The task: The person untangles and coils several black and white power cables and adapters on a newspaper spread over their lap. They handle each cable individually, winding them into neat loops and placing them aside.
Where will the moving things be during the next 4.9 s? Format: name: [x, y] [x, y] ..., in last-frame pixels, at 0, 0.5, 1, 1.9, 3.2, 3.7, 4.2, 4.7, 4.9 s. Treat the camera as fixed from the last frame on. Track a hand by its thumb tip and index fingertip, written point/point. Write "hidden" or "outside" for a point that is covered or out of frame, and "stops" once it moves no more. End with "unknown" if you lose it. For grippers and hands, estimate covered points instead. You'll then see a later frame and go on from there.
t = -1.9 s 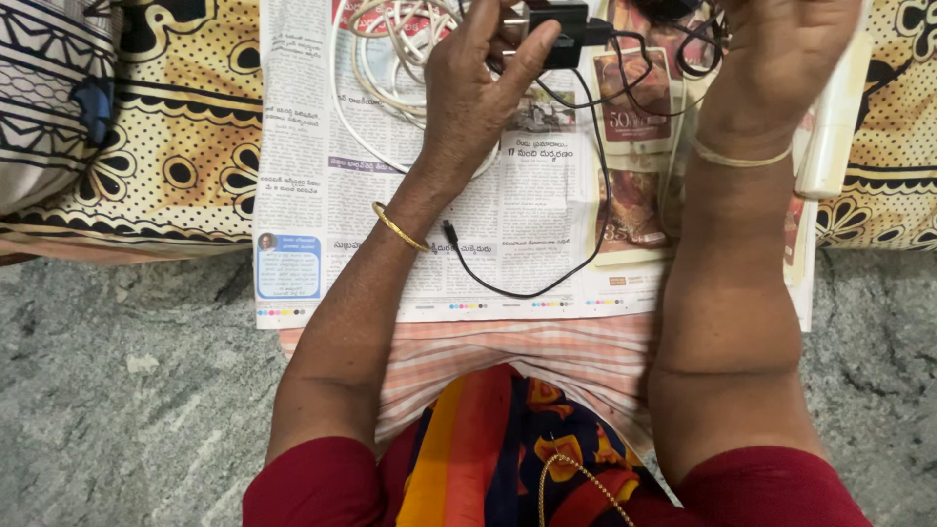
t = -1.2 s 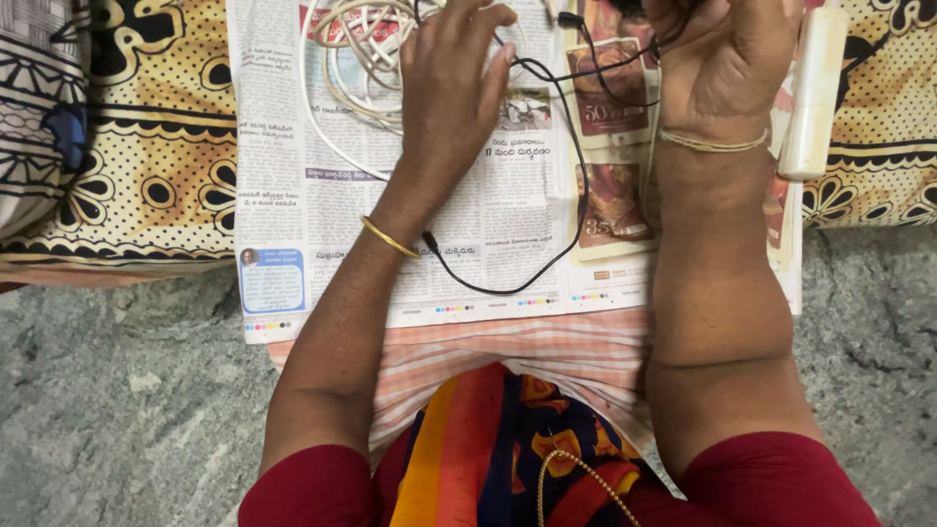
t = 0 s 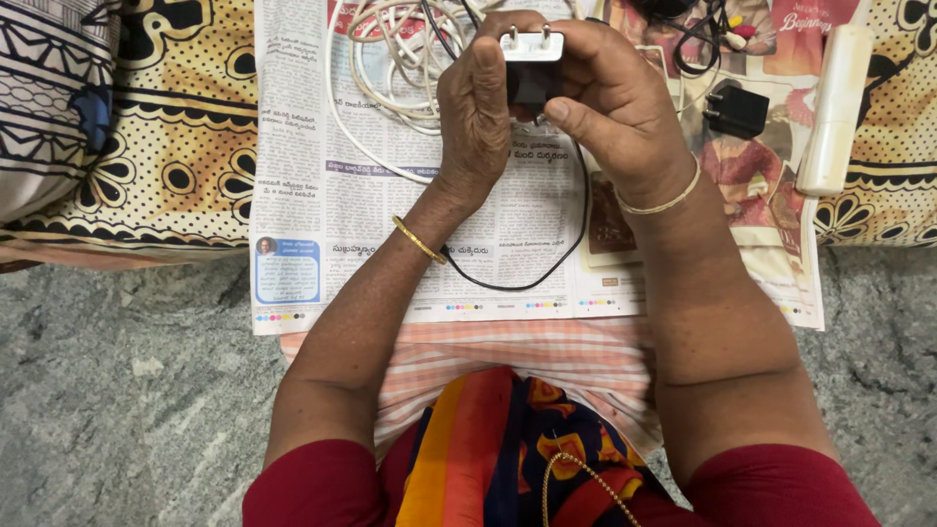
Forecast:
black plug charger with black cable: [531, 70] [609, 32] [667, 17] [674, 14] [579, 42] [552, 77] [587, 25] [595, 22] [582, 36]
left hand: [480, 59]/[541, 39] [540, 72]/[558, 2] [559, 77]/[574, 26] [570, 74]/[553, 9] [559, 109]/[568, 100] [545, 120]/[550, 115] [566, 102]/[563, 83] [572, 98]/[565, 82] [555, 76]/[569, 45]
right hand: [552, 112]/[547, 39] [619, 67]/[622, 8] [709, 3]/outside [704, 5]/outside [599, 49]/[598, 6] [567, 99]/[571, 53] [594, 49]/outside [611, 32]/[629, 5] [599, 61]/[607, 12]

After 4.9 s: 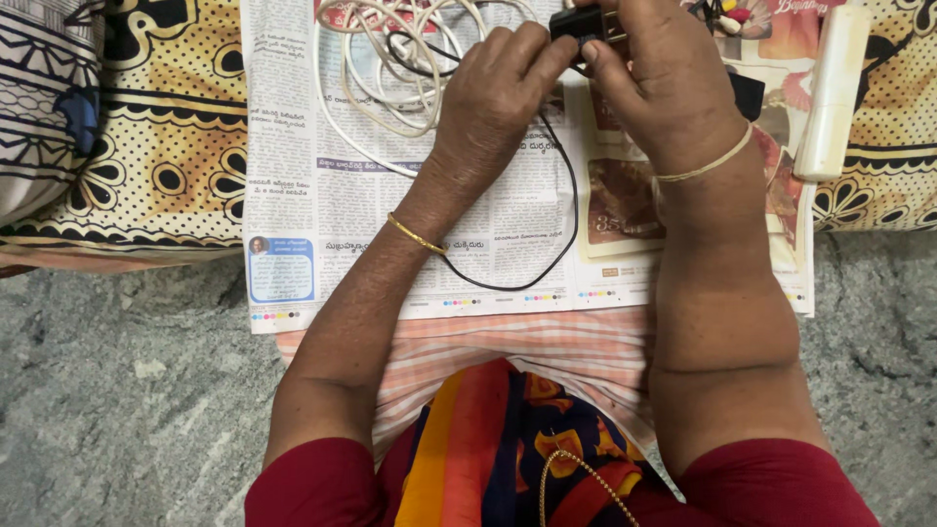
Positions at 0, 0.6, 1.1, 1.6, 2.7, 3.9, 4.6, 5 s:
black plug charger with black cable: [577, 28] [586, 81] [592, 17] [537, 15] [527, 6] [572, 24] [653, 3] [682, 0]
left hand: [551, 70]/[564, 37] [553, 49]/[583, 13] [587, 106]/[588, 69] [538, 43]/[543, 21] [521, 32]/[528, 5] [568, 70]/[570, 27] [600, 98]/[604, 40] [575, 91]/[589, 37]
right hand: [594, 53]/[601, 2] [623, 62]/[583, 27] [607, 30]/outside [611, 10]/outside [598, 56]/[609, 2] [629, 37]/outside outside outside

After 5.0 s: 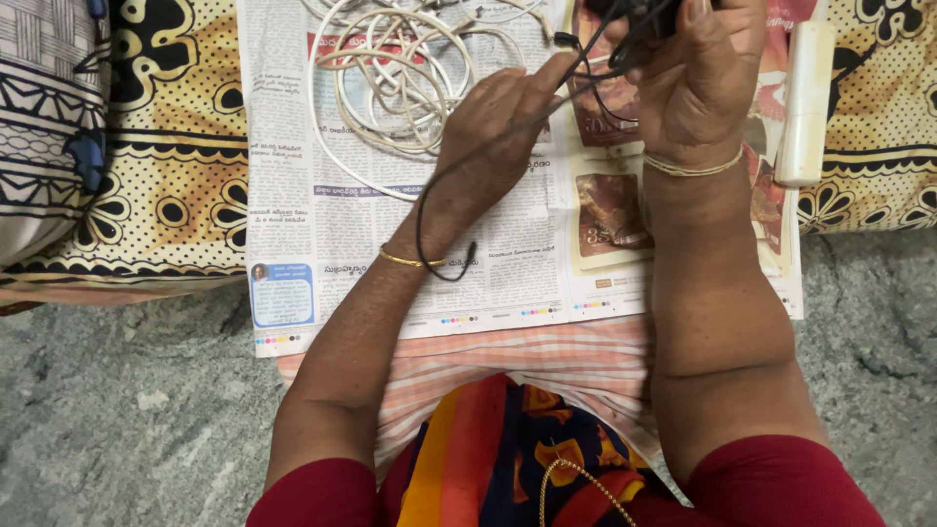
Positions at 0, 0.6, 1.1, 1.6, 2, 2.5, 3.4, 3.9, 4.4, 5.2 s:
black plug charger with black cable: [647, 15] [545, 60] [656, 16] outside [597, 29] [604, 59] [617, 89] outside [632, 127] [711, 4]
left hand: [555, 103]/[562, 52] [553, 127]/[580, 107] [577, 145]/[590, 97] [544, 141]/[565, 125] [525, 132]/[498, 61] [562, 81]/[516, 34] [586, 96]/[596, 68] [638, 181]/[652, 160] [527, 45]/[536, 48] [603, 136]/[624, 126]
right hand: [699, 8]/outside [564, 64]/[557, 29] outside outside [619, 53]/[613, 0] [652, 84]/[633, 23] [640, 99]/[623, 45] [742, 14]/outside [657, 140]/[644, 72] [707, 39]/outside

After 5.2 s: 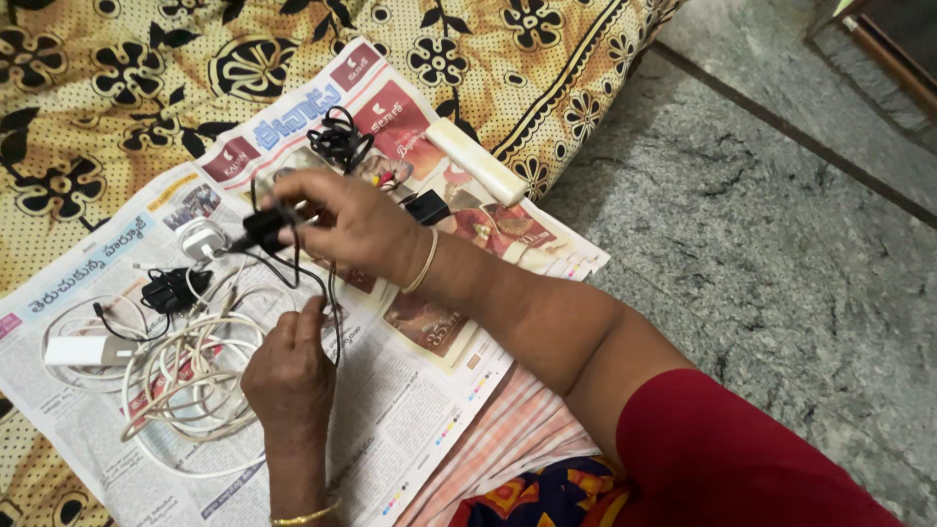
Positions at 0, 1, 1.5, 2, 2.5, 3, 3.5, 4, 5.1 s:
black plug charger with black cable: [269, 225] [277, 234] [267, 240] [274, 245] [273, 217] [270, 225] [321, 137] [267, 266] [255, 294]
left hand: [310, 314]/[314, 299] [262, 295]/[255, 272] [259, 293]/[243, 269] [263, 299]/[257, 286] [225, 319]/[190, 309] [272, 329]/[271, 322] [74, 400]/[44, 399] [264, 300]/[238, 276] [271, 302]/[222, 277]
right hand: [289, 238]/[273, 205] [293, 246]/[264, 199] [280, 245]/[263, 223] [296, 244]/[285, 226] [290, 210]/[283, 188] [279, 240]/[263, 203] [337, 141]/[329, 110] [279, 270]/[263, 235] [266, 294]/[241, 268]

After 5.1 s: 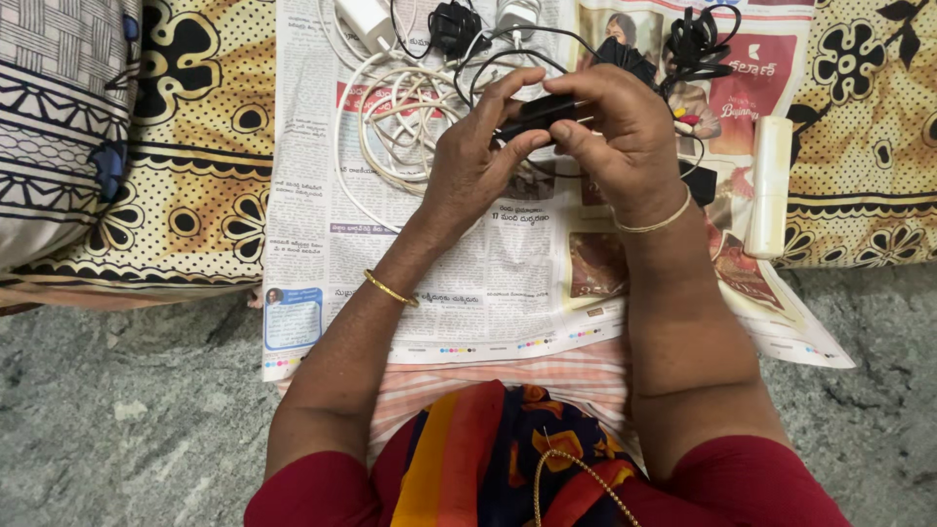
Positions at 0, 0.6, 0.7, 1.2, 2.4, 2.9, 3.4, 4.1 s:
black plug charger with black cable: [545, 116] [557, 109] [545, 107] [521, 110] [497, 85] [511, 105] [511, 103] [549, 154]
left hand: [542, 133]/[534, 72] [504, 105]/[514, 58] [509, 110]/[514, 55] [529, 121]/[535, 76] [500, 103]/[485, 72] [524, 123]/[508, 89] [518, 118]/[506, 83] [535, 166]/[545, 133]
right hand: [560, 126]/[565, 83] [577, 125]/[570, 83] [557, 126]/[562, 80] [522, 137]/[539, 92] [514, 148]/[517, 115] [541, 135]/[531, 130] [552, 122]/[540, 125] [562, 109]/[557, 101]

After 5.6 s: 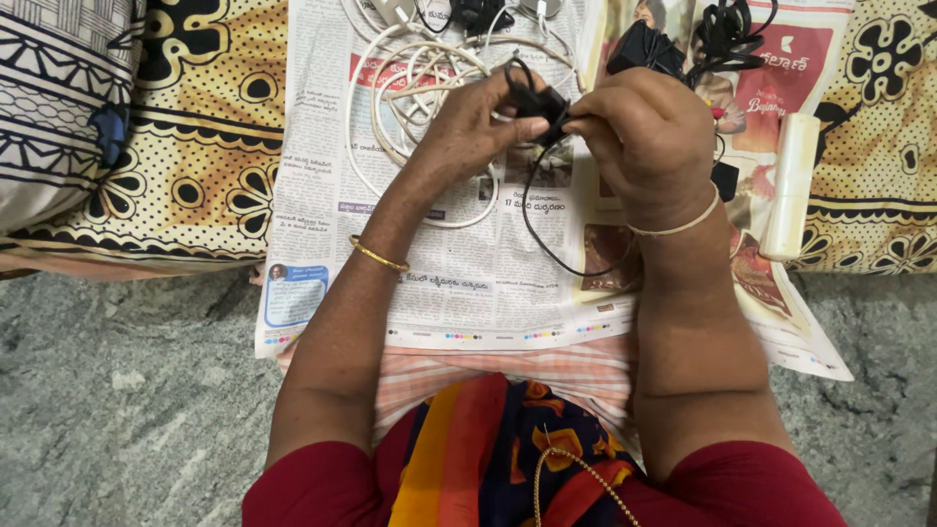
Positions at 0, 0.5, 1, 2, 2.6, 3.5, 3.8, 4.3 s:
black plug charger with black cable: [545, 114] [551, 122] [553, 123] [513, 72] [541, 89] [551, 92] [569, 102] [575, 147]
left hand: [546, 121]/[544, 92] [548, 127]/[538, 77] [545, 123]/[551, 89] [544, 85]/[508, 53] [563, 117]/[558, 67] [559, 132]/[567, 76] [569, 147]/[566, 98] [560, 168]/[554, 125]
right hand: [565, 119]/[583, 107] [572, 116]/[575, 101] [582, 105]/[580, 86] [532, 148]/[529, 123] [562, 116]/[567, 106] [565, 128]/[594, 90] [578, 137]/[595, 84] [611, 122]/[620, 99]

